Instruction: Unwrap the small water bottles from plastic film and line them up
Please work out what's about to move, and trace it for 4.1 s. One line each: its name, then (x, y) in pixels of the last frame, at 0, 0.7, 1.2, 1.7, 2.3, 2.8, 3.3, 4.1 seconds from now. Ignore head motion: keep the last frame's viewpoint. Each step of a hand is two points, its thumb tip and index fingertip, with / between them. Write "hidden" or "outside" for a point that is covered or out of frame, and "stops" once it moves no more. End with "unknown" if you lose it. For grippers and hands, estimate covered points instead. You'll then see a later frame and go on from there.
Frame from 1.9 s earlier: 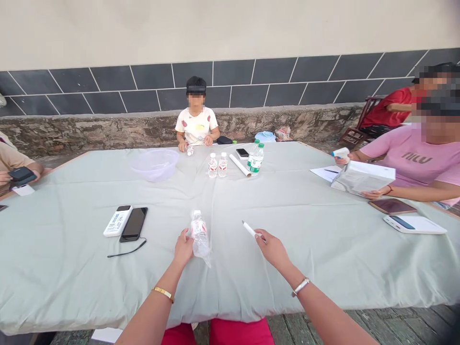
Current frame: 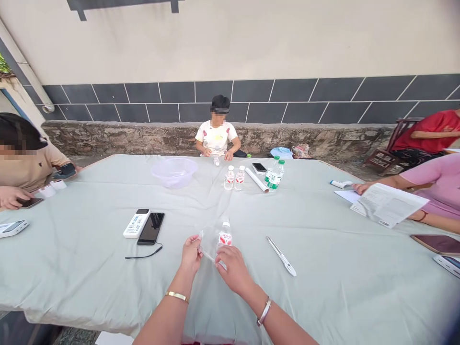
small red-label water bottle: (225, 241) (224, 232) (242, 250) (254, 247) (250, 231) (244, 217) stops
clear plastic film: (208, 251) (202, 259) (206, 253) (203, 257) (206, 260) (201, 265) (186, 270) (206, 260)
left hand: (201, 237)/(197, 238) (183, 238)/(184, 240) (186, 241)/(186, 244) (178, 240)/(172, 239) (178, 265)/(183, 247) (170, 270)/(172, 278) (177, 244)/(173, 240) (203, 261)/(205, 257)
right hand: (219, 264)/(216, 266) (206, 248)/(205, 241) (252, 250)/(249, 242) (250, 250)/(258, 245) (245, 237)/(254, 229) (238, 237)/(244, 227) (206, 297)/(205, 304) (207, 263)/(201, 256)

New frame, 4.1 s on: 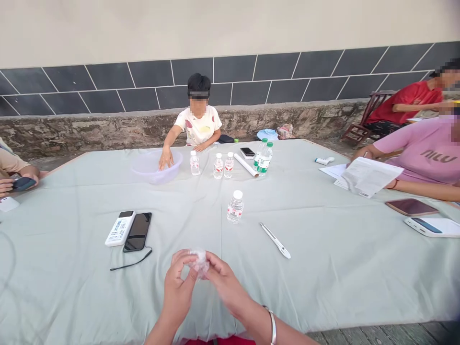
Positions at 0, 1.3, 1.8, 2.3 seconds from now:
small red-label water bottle: (235, 207) (212, 179) (209, 166) (209, 166)
clear plastic film: (199, 263) hidden hidden (189, 235)
right hand: (200, 266)/(194, 260) (210, 187)/(217, 185) (209, 174)/(216, 174) (204, 193)/(201, 190)

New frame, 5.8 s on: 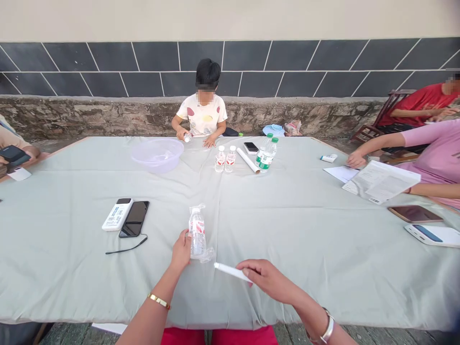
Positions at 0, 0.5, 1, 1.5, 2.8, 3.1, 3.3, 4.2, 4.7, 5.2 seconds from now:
white utility knife: (234, 272) (261, 228) (272, 239) stops
small red-label water bottle: (198, 233) (194, 234) (196, 235) (201, 225) (247, 210) (244, 211) stops
clear plastic film: (201, 244) (196, 244) (198, 249) (190, 251) (189, 247) (189, 250) (186, 248) (179, 245) (195, 244) (185, 242)
left hand: (188, 234)/(189, 230) (189, 231)/(186, 240) (187, 228)/(184, 240) (172, 228)/(171, 241) (150, 234)/(148, 228) (161, 262)/(156, 232) (154, 252)/(156, 248) (164, 229)/(159, 226) (190, 238)/(190, 238) (191, 242)/(183, 235)
right hand: (244, 268)/(236, 273) (258, 240)/(255, 231) (203, 285)/(197, 291) (183, 245)/(183, 235) (239, 216)/(244, 208) (237, 217)/(245, 208) (246, 230)/(247, 225) (201, 273)/(202, 278) (200, 253)/(199, 239) (220, 255)/(214, 240)

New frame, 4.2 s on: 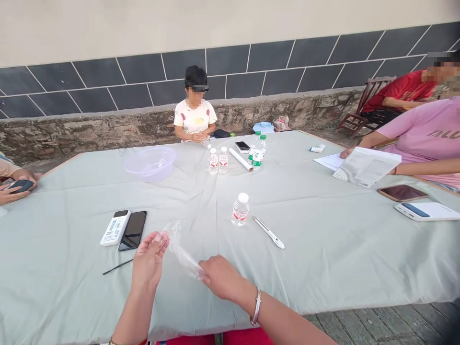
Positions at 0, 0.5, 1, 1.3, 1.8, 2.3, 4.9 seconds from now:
small red-label water bottle: (240, 210) (240, 210) (240, 210) (241, 209) (205, 170) (200, 162) (200, 162)
clear plastic film: (180, 250) (195, 247) (185, 246) (186, 248) (181, 239) (176, 232) hidden
left hand: (163, 236)/(157, 234) (188, 241)/(188, 241) (190, 245)/(183, 240) (190, 244)/(188, 247) unknown
right hand: (203, 275)/(205, 280) (200, 255)/(198, 242) (220, 255)/(213, 241) (236, 219)/(242, 213) (203, 178)/(210, 175) (202, 178)/(206, 172) (186, 174)/(192, 170)

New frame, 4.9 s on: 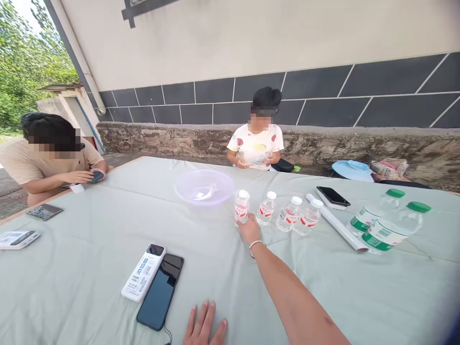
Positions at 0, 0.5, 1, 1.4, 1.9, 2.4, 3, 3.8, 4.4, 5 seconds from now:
small red-label water bottle: (241, 208) (255, 256) outside outside outside outside outside outside outside outside
clear plastic film: (241, 211) (254, 258) outside outside outside outside outside outside outside outside
left hand: (223, 342)/(224, 318) (228, 344)/(224, 306) outside/(224, 341) outside outside outside outside outside outside outside

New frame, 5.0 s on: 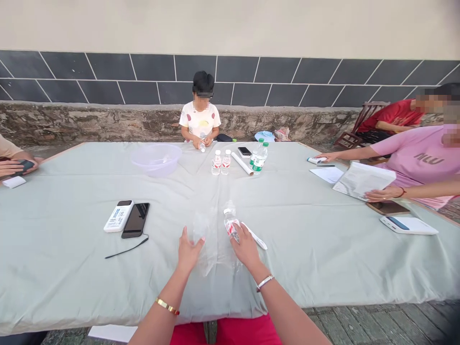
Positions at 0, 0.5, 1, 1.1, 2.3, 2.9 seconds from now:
small red-label water bottle: (231, 223) (235, 229) (234, 225) (236, 223) (226, 209) (225, 205)
clear plastic film: (211, 241) (210, 249) (186, 245) (187, 247) (186, 235) (185, 256)
left hand: (199, 237)/(183, 228) (194, 235)/(192, 227) (158, 234)/(156, 230) (160, 239)/(159, 235) (164, 259)/(169, 257) (181, 238)/(174, 237)
right hand: (234, 236)/(233, 224) (235, 235)/(239, 223) (231, 236)/(237, 217) (234, 234)/(241, 216) (220, 216)/(230, 205) (185, 274)/(183, 270)

